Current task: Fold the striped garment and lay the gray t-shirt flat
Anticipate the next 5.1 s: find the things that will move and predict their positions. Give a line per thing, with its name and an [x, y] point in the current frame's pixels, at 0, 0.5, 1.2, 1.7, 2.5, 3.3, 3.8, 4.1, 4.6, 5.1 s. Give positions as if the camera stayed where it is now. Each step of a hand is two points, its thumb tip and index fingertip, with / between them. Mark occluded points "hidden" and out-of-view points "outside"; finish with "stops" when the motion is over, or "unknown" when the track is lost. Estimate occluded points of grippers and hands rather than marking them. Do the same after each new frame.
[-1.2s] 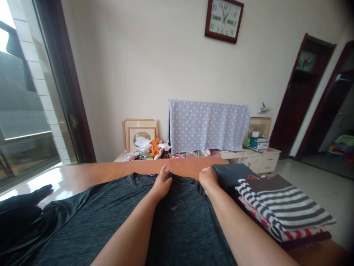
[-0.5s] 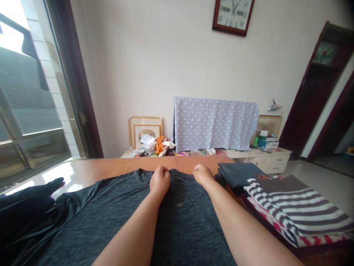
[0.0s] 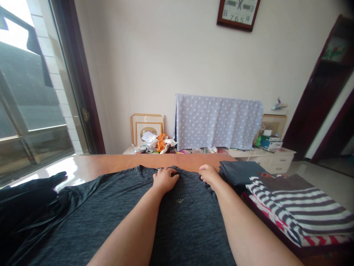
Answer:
left hand: [178, 176]/[176, 174] [178, 175]/[176, 170] [178, 176]/[176, 173] [181, 178]/[175, 165] [174, 175]/[175, 174] [174, 174]/[174, 166] [174, 178]/[176, 175] [174, 178]/[175, 175] [175, 178]/[175, 176] [196, 186]/[199, 188]
right hand: [199, 173]/[198, 173] [197, 179]/[198, 179] [200, 179]/[199, 179] [202, 172]/[202, 167] [198, 168]/[197, 164] [182, 181]/[176, 172] [189, 170]/[186, 163] [193, 166]/[192, 162] [201, 167]/[199, 167] [195, 167]/[196, 168]

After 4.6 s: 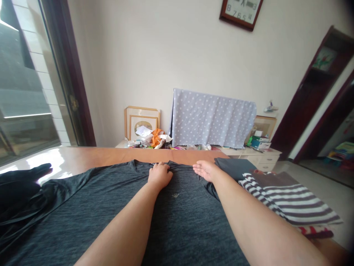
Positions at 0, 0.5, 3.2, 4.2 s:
dark gray t-shirt: [154, 229] [160, 231] [143, 233] outside
left hand: [170, 173]/[170, 171] [192, 182]/[194, 184] [118, 156]/[120, 160] unknown
right hand: [197, 163]/[195, 163] [191, 163]/[191, 164] outside outside

